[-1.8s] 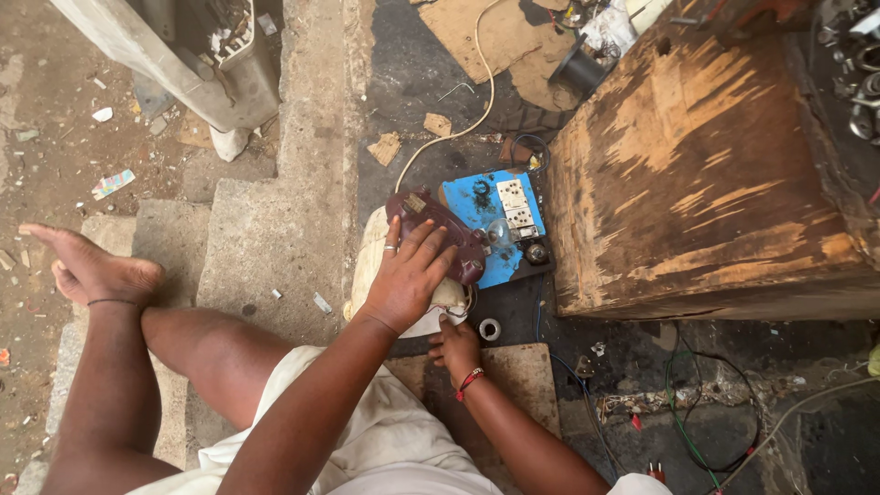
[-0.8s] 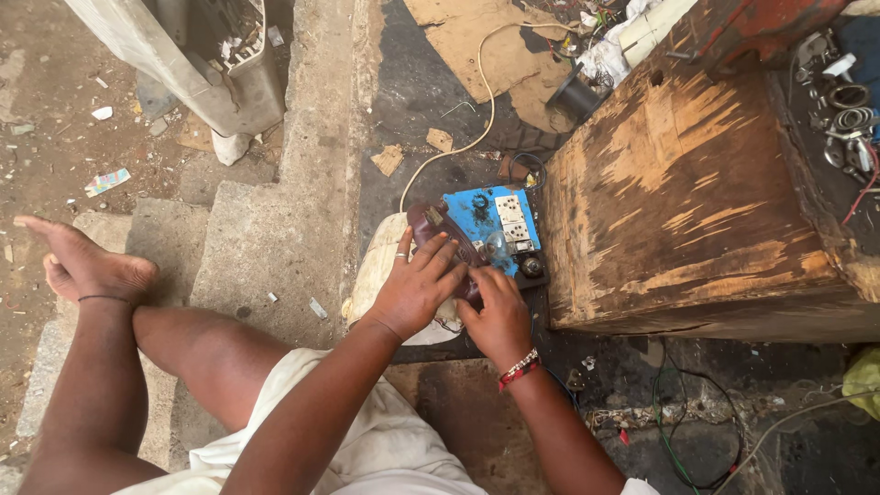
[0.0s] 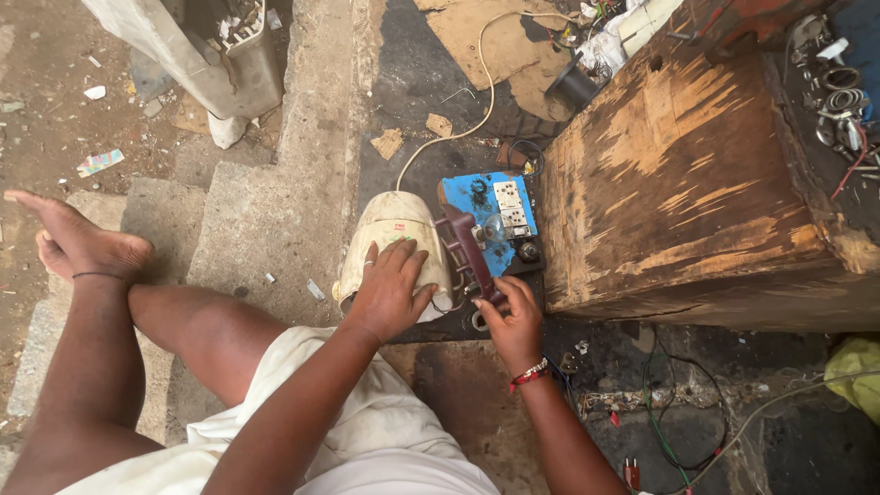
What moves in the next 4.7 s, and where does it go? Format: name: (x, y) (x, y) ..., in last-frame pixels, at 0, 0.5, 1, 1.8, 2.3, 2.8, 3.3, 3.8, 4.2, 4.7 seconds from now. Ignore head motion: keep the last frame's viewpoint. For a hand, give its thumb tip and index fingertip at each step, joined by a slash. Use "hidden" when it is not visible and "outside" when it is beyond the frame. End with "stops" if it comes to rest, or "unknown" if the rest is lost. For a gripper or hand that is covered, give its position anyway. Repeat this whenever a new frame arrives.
maroon plastic base cover: (469, 253) (481, 264) (500, 304) (507, 306) (494, 305) (484, 304) (481, 303) (489, 300) stops
cream mixer grinder body: (393, 250) (397, 255) (403, 256) (409, 255) stops
left hand: (431, 288)/(423, 251) (405, 287)/(428, 263) (414, 291)/(438, 272) (417, 292)/(435, 265) (391, 295)/(399, 259) (398, 291)/(402, 259) (388, 298)/(391, 258) (297, 296)/(287, 260) (193, 330)/(164, 313) (226, 408)/(212, 414)
right hand: (479, 302)/(494, 279) (487, 320)/(504, 298) (495, 361)/(515, 345) (492, 351)/(517, 339) (479, 352)/(509, 336) (466, 352)/(494, 333) (464, 354)/(493, 333) (482, 386)/(490, 368) (475, 373)/(488, 350) (481, 369)/(493, 347)

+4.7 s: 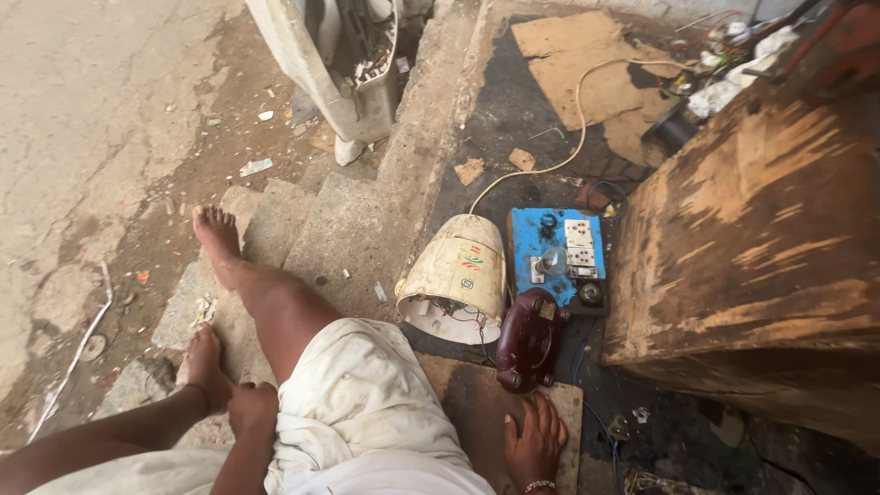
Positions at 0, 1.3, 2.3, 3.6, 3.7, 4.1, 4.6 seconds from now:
left hand: (262, 379)/(252, 382) (215, 375)/(187, 365) (183, 293)/(175, 289) (296, 265)/(280, 254) (293, 264)/(278, 253) (246, 259)/(232, 244) (215, 287)/(210, 272)
right hand: (508, 413)/(526, 392) (504, 409)/(523, 387) (507, 401)/(527, 383) (510, 404)/(531, 386) (508, 404)/(528, 387) (554, 404)/(559, 391) (508, 217)/(513, 211)

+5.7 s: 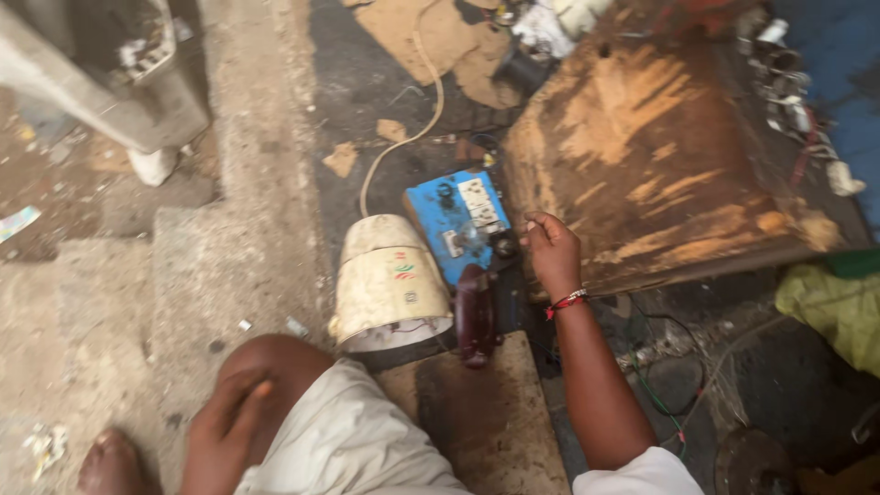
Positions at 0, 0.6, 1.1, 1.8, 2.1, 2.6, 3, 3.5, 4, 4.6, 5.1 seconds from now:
cream power cord with plug: (440, 99) (440, 99) (440, 99) (440, 99) (422, 78) (412, 77) (388, 74) (384, 102) (368, 69) (360, 78) (374, 96)
left hand: (262, 395)/(261, 378) (200, 406)/(195, 400) (177, 408)/(170, 406) (107, 408)/(101, 421) (85, 387)/(66, 403) (141, 372)/(137, 377) (252, 251)/(252, 240) (314, 172)/(316, 177) (272, 184)/(274, 176) (236, 205)/(250, 204) (323, 171)/(335, 188)
right hand: (530, 223)/(524, 216) (574, 356)/(573, 348) (581, 357)/(583, 350) (390, 176)/(396, 158) (356, 175)/(359, 151) (338, 155)/(348, 155) (326, 169)/(320, 155) (319, 214)/(318, 210) (336, 178)/(329, 173) (288, 173)/(278, 165) (330, 214)/(324, 211)

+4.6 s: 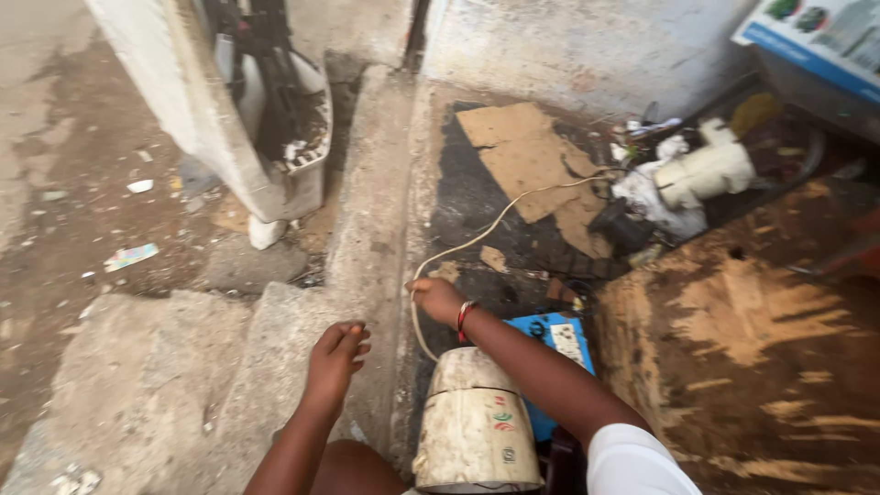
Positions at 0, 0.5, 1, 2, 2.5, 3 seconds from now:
cream mixer grinder body: (476, 422) (476, 422) (476, 422) (477, 427) (480, 436) (503, 486)
cream power cord with plug: (495, 223) (507, 244) (512, 260) (510, 273) (473, 330) (438, 370)
left hand: (359, 320)/(367, 319) (441, 301)/(446, 318) (456, 337)/(452, 337) (454, 443)/(418, 405) (452, 451)/(425, 420) (394, 465)/(378, 436)
right hand: (404, 292)/(396, 281) (441, 348)/(434, 343) (554, 216)/(553, 216) (579, 243)/(573, 241) (508, 323)/(500, 308) (453, 373)/(443, 358)

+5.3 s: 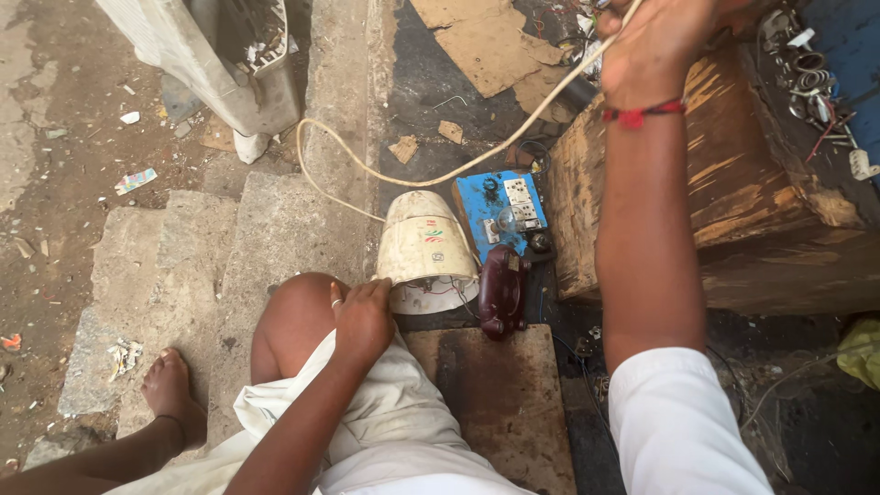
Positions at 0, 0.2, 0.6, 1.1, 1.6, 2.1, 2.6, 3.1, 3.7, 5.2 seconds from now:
cream power cord with plug: (419, 184) (432, 200) (304, 248) (287, 263) (281, 261) (284, 251) (412, 142) (417, 105) (411, 106) (408, 106)
left hand: (382, 301)/(387, 278) (386, 297)/(393, 276) (382, 293)/(383, 265) (380, 276)/(375, 271) (380, 269)/(376, 284) (386, 285)/(380, 281) (387, 289)/(381, 274) stops
right hand: outside (607, 38)/(572, 23) (447, 163)/(434, 153) (439, 184)/(429, 176) (445, 189)/(437, 180) (442, 175)/(439, 165) (545, 44)/(569, 9) (541, 152)/(534, 148) (536, 185)/(520, 175) (531, 185)/(525, 182)

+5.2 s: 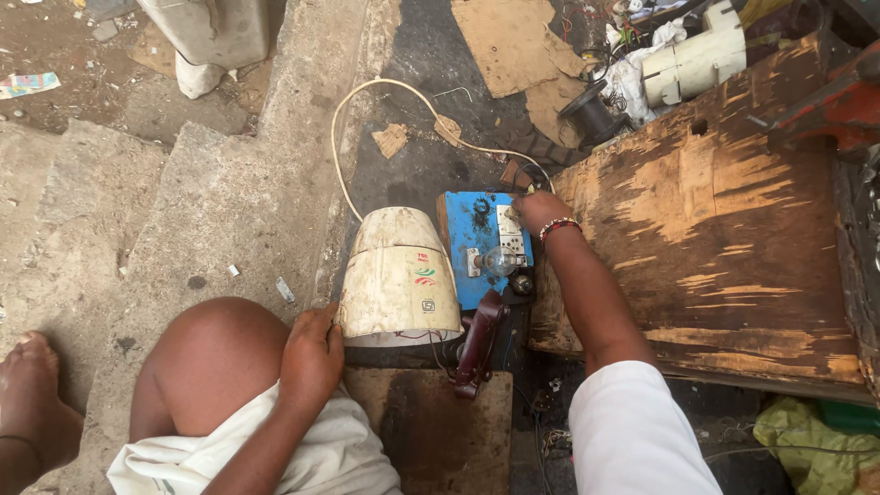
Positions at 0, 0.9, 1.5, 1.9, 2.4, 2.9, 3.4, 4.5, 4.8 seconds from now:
left hand: (335, 328)/(334, 305) (338, 307)/(339, 294) (344, 314)/(337, 301) (341, 313)/(337, 303) (338, 315)/(338, 300) (340, 311)/(338, 300) (337, 312)/(335, 299) (334, 306)/(326, 298) (330, 300)/(323, 296)
right hand: (521, 215)/(514, 208) (466, 233)/(468, 203) (374, 282)/(386, 233) (374, 282)/(385, 233) (375, 282)/(387, 231) (374, 278)/(386, 229) (368, 276)/(382, 229) stops

